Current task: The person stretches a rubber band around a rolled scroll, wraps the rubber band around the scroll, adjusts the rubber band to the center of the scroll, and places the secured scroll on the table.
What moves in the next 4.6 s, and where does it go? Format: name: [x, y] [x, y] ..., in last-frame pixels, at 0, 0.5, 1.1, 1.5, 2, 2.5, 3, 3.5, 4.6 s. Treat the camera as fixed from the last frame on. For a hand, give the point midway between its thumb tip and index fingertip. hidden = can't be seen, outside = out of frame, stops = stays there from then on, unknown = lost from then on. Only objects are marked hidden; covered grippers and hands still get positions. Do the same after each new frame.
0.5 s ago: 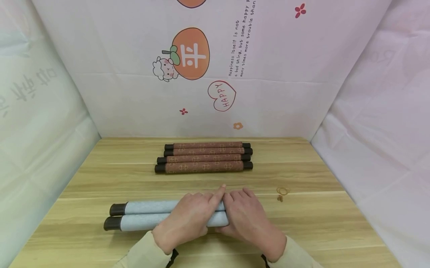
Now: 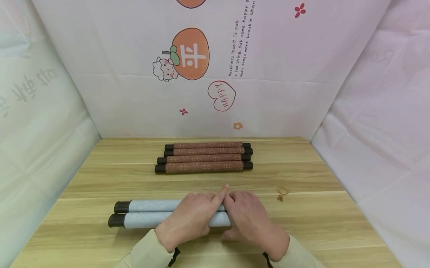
pale blue rolled double scroll: [187, 213] [191, 212] [196, 213] stops
left hand: [222, 205] [218, 206] [191, 210] [190, 210] [192, 210] [193, 210] [198, 212] [193, 209] [196, 210]
right hand: [226, 217] [232, 213] [238, 212] [241, 207] [238, 211] [234, 211] [225, 212] [232, 208] [228, 210]

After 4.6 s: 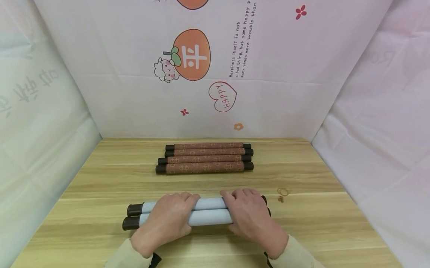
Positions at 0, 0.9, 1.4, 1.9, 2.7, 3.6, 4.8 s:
right hand: [229, 210] [218, 215] [216, 216] [236, 209] [229, 212] [222, 217] [234, 210]

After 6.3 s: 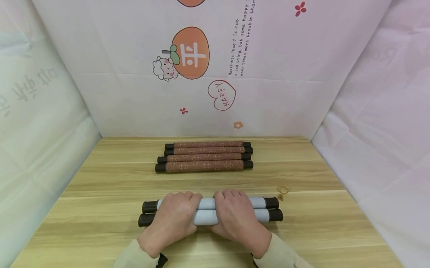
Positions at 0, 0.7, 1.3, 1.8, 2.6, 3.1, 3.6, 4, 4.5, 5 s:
right hand: [219, 214] [215, 213] [229, 206] [228, 211] [220, 214] [217, 214] [219, 208] [221, 210] [217, 212] [218, 212]

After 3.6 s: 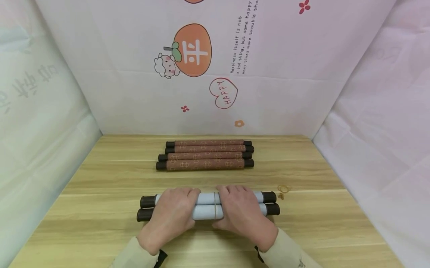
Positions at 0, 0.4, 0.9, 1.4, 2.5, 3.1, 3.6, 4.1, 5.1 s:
pale blue rolled double scroll: [208, 206] [209, 206] [211, 209] [210, 208] [210, 208] [207, 201] [205, 193] stops
tan rubber band: [215, 205] [215, 206] [216, 207] [216, 208] [216, 207] [213, 195] [211, 188] stops
right hand: [220, 207] [222, 209] [219, 210] [219, 211] [219, 193] [221, 199] [221, 197] stops

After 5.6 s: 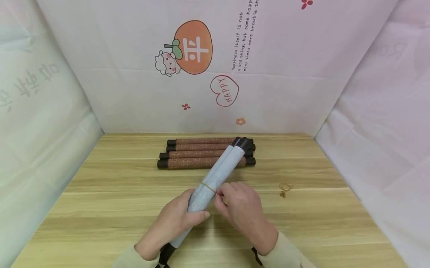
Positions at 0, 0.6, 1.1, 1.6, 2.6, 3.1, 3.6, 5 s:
pale blue rolled double scroll: [206, 191] [197, 184] [157, 169] [116, 167] [92, 176] stops
tan rubber band: [209, 188] [199, 179] [159, 165] [119, 161] [95, 169] stops
left hand: [208, 202] [197, 191] [159, 180] [120, 181] [97, 188] [94, 189] [96, 185] [198, 190]
right hand: [225, 196] [221, 192] [235, 188] [245, 186] [251, 185] [251, 187] [255, 185] [283, 192]

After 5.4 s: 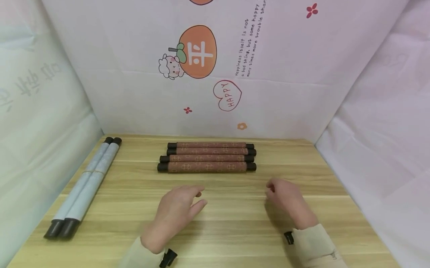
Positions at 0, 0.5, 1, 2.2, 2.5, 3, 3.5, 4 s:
twisted tan rubber band: hidden [218, 190] [215, 194] [214, 195] [215, 196] [212, 198] [216, 196] [217, 198]
left hand: [209, 195] [222, 192] [220, 195] [217, 196] [218, 196] [213, 191] [218, 196] [216, 196]
right hand: [272, 190] [225, 188] [219, 191] [221, 193] [221, 194] [218, 200] [222, 194] [226, 191]

